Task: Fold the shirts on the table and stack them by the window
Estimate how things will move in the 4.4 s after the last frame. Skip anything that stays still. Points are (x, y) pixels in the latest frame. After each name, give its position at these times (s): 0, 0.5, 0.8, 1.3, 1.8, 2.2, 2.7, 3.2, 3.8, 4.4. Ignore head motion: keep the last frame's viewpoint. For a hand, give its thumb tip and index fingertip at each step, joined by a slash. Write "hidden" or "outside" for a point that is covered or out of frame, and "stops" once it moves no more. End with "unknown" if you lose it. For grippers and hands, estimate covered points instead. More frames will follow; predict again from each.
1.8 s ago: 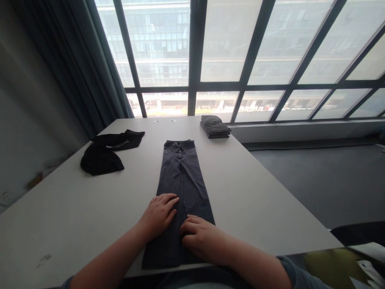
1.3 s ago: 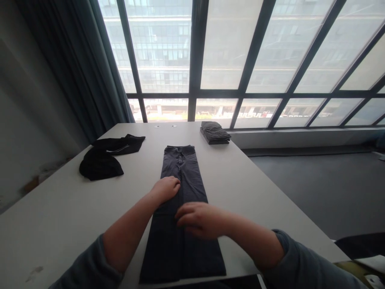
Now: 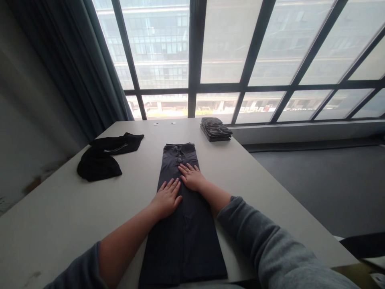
dark gray polo shirt: (182, 197) (182, 197) (182, 197) (182, 197) (182, 200) (181, 199) (181, 199) (181, 198) (183, 203) (182, 186)
left hand: (181, 198)/(182, 184) (181, 275)/(197, 250) (153, 259)/(165, 236) (133, 280)/(146, 272) (138, 267)/(154, 256) (135, 270)/(153, 263) (135, 271)/(149, 272) (143, 263)/(149, 264) (141, 271)/(158, 272) (157, 200)/(157, 200)
right hand: (180, 177)/(178, 168) (180, 177)/(178, 167) (186, 174)/(184, 162) (217, 238)/(208, 239) (230, 275)/(215, 258) (233, 275)/(216, 273) (226, 262)/(216, 267) (221, 257)/(209, 250) (222, 270)/(214, 268) (207, 191)/(204, 191)

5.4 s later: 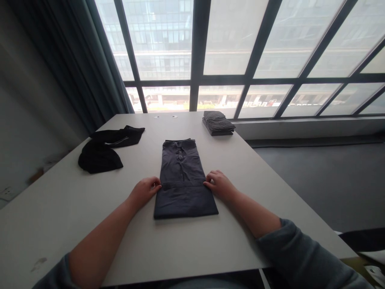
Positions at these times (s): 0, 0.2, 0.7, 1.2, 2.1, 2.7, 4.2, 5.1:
dark gray polo shirt: (183, 178) (183, 179) (183, 181) (184, 186) (184, 184) (185, 185) (185, 188) (185, 188)
left hand: (160, 186)/(159, 186) (159, 177)/(160, 175) (166, 149)/(166, 146) (167, 144)/(165, 141) (166, 141)/(165, 139) (165, 155)/(166, 153) (178, 162)/(179, 155) (166, 163)/(165, 155)
right hand: (205, 183)/(207, 185) (205, 174)/(205, 175) (195, 150)/(194, 145) (192, 144)/(190, 144) (193, 139)/(191, 133) (200, 154)/(193, 150) (188, 161)/(185, 152) (195, 158)/(199, 152)

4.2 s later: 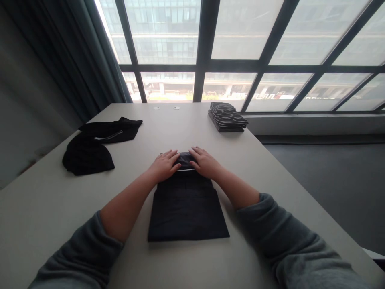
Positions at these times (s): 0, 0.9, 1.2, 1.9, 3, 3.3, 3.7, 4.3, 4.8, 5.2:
dark gray polo shirt: (187, 195) (186, 193) (187, 193) (186, 192) (187, 211) (188, 213) (188, 216) (187, 210) stops
left hand: (179, 164)/(181, 155) (165, 163)/(164, 153) (166, 162)/(162, 146) (167, 166)/(163, 146) (156, 219)/(158, 221) (154, 221)/(157, 222) (165, 218)/(174, 209) (177, 215)/(178, 194) (158, 195)/(156, 178) (160, 200)/(158, 179)
right hand: (192, 163)/(188, 152) (199, 159)/(204, 151) (198, 161)/(198, 152) (199, 170)/(197, 153) (224, 203)/(212, 207) (225, 205)/(212, 208) (220, 206)/(202, 201) (198, 209)/(202, 187) (214, 195)/(218, 184) (209, 200)/(208, 189)

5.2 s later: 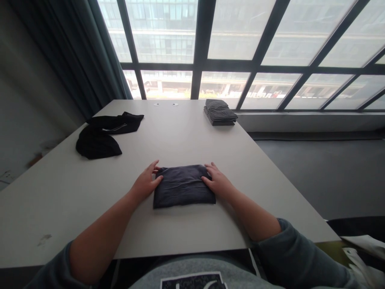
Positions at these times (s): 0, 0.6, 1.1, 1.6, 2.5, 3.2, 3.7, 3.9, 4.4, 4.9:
dark gray polo shirt: (183, 185) (183, 195) (185, 162) (184, 187) (183, 186) (183, 192) (177, 199) (179, 199) (175, 207) (178, 199)
left hand: (162, 176)/(160, 161) (163, 187)/(161, 169) (159, 168)/(158, 162) (150, 189)/(161, 191) (167, 178)/(167, 167) (165, 175)/(164, 176) (163, 177)/(164, 178) (162, 178)/(162, 181) (156, 189)/(150, 194) (159, 187)/(160, 186)
right hand: (202, 177)/(201, 171) (206, 189)/(198, 169) (209, 166)/(204, 152) (218, 189)/(205, 191) (195, 180)/(201, 166) (199, 178)/(201, 159) (201, 199)/(194, 185) (200, 195)/(195, 182) (200, 196)/(187, 179) (195, 178)/(187, 172)

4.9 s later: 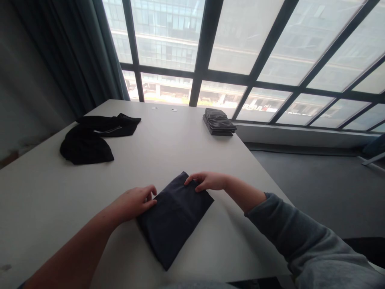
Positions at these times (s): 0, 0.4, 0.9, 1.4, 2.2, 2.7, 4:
dark gray polo shirt: (174, 216) (177, 216) (180, 221) (176, 198) (175, 192) (175, 195) (172, 184)
left hand: (154, 201)/(155, 199) (154, 203)/(162, 204) (139, 225)/(155, 222) (144, 202)/(148, 206) (178, 193)/(180, 180) (154, 195)/(153, 180) (142, 183)/(143, 178)
right hand: (195, 193)/(186, 185) (206, 197)/(197, 194) (202, 202)/(193, 198) (198, 193)/(194, 189) (182, 193)/(181, 177) (192, 189)/(196, 172) (189, 172)/(180, 165)

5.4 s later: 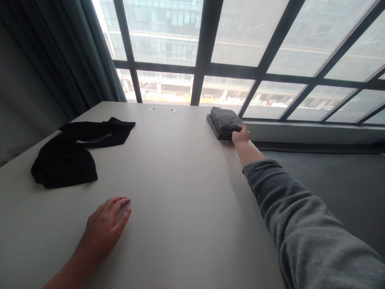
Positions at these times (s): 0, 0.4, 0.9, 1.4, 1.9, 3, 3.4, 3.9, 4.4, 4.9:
black polo shirt with white stripes: (75, 151) (75, 151) (75, 151) (75, 151) (67, 154) (143, 177) (144, 197) (168, 251) (168, 244) (175, 260)
left hand: (126, 209)/(129, 202) (154, 202)/(157, 185) (165, 212)/(168, 191) (135, 199)/(138, 184) (94, 182)/(100, 180) (141, 207)/(146, 206) (150, 229)/(146, 221) (117, 188)/(119, 177) (128, 190)/(125, 179) (125, 190)/(122, 194)

